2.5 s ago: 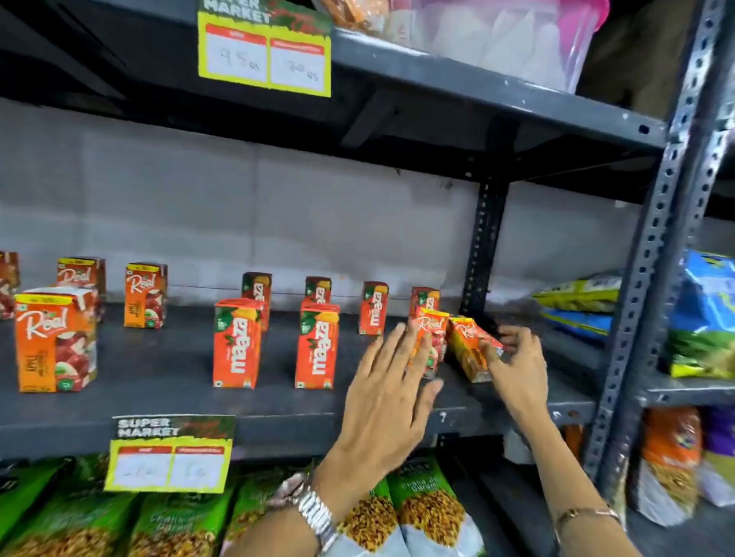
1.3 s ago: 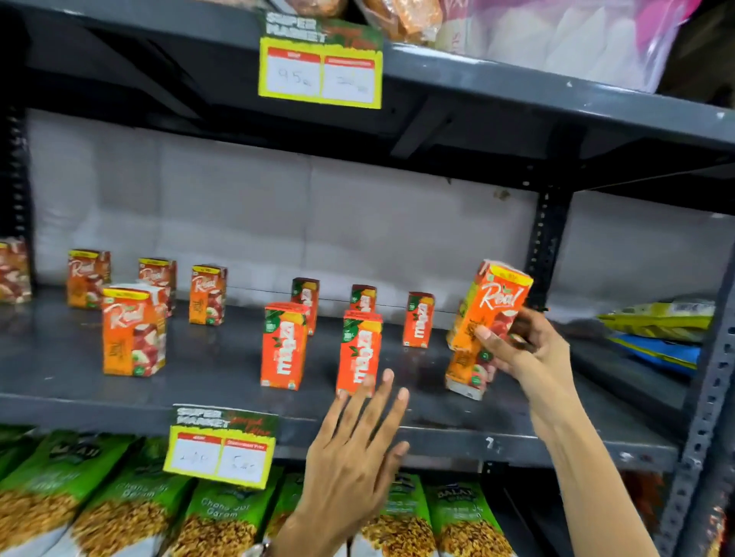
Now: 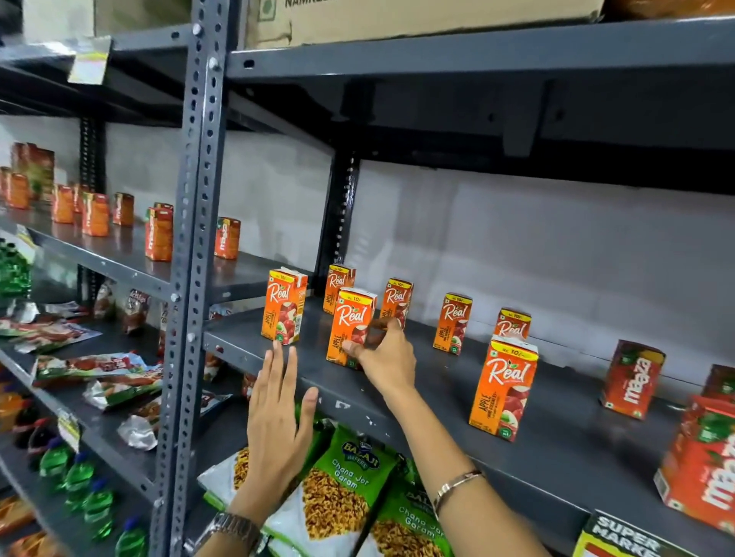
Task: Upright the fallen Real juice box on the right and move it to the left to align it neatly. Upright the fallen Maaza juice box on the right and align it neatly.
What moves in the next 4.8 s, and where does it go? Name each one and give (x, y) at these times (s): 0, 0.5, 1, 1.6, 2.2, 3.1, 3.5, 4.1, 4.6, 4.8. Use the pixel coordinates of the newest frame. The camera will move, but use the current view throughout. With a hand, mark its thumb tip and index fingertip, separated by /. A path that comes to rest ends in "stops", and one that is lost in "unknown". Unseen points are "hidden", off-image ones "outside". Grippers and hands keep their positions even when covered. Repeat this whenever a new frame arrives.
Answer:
orange Real apple juice box: outside outside outside outside outside (410, 343) (412, 347) (397, 343) stops
left hand: (313, 387)/(290, 345) (475, 378)/(451, 319) outside outside outside (355, 384)/(352, 348) (355, 383)/(347, 344) (660, 428)/(632, 357) outside outside
right hand: (342, 340)/(373, 323) (534, 310)/(564, 290) outside outside outside (402, 358)/(427, 336) (404, 365)/(431, 341) outside outside outside

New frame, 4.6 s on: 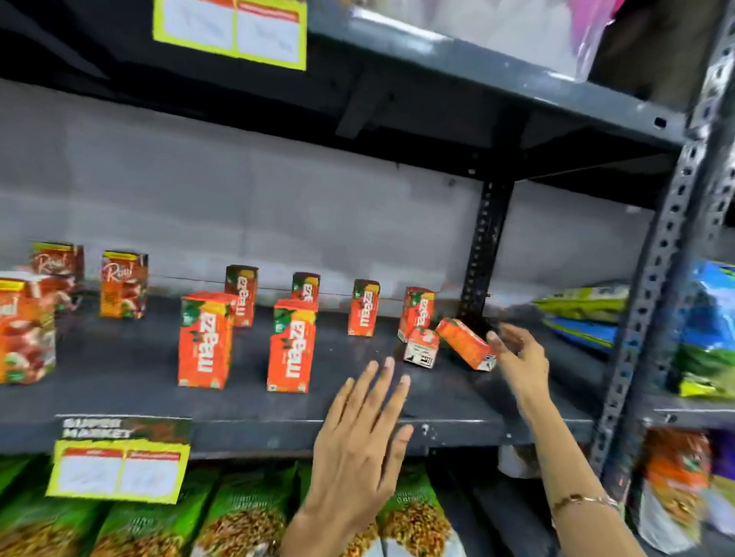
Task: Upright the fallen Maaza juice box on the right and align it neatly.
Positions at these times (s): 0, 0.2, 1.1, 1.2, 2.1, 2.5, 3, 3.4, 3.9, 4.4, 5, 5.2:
red-orange Maaza juice box: (465, 343) (467, 342) (392, 334) (375, 343) (380, 348) (380, 348) (380, 348) (377, 348) (390, 355) stops
red-orange Maaza juice box: (421, 347) (421, 347) (421, 347) (421, 347) (421, 349) (425, 336) (439, 350) (439, 351) (454, 354) stops
left hand: (404, 421)/(404, 372) (407, 423)/(401, 377) (380, 421)/(374, 371) (380, 421)/(367, 369) (377, 421)/(366, 374) (376, 422)/(364, 374) (379, 424)/(363, 375) (391, 385)/(345, 322) (402, 393)/(379, 339) stops
right hand: (488, 335)/(496, 328) (479, 345)/(483, 342) (387, 361)/(400, 332) (373, 368)/(385, 338) (420, 339)/(431, 337) (418, 347)/(440, 300) (428, 383)/(450, 310) (423, 391)/(440, 337) (444, 393)/(452, 348) stops

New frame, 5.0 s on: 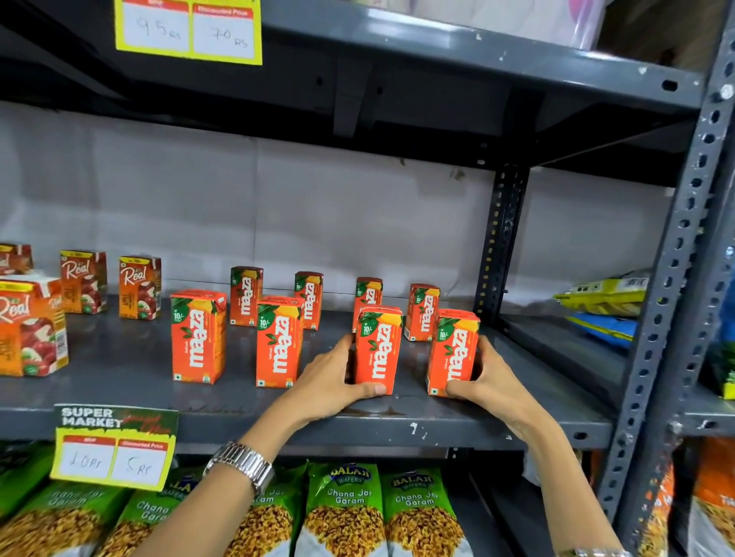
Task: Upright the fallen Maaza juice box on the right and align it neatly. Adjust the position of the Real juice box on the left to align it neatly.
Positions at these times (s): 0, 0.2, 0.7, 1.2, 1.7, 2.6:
red-orange Maaza juice box: (378, 350) (377, 350) (378, 353) (236, 352) hidden hidden
left hand: (389, 389)/(367, 336) (389, 388)/(370, 337) (372, 363)/(359, 303) outside outside outside
right hand: (437, 391)/(451, 347) (436, 393)/(451, 348) (482, 375)/(518, 326) (130, 370)/(119, 346) outside outside

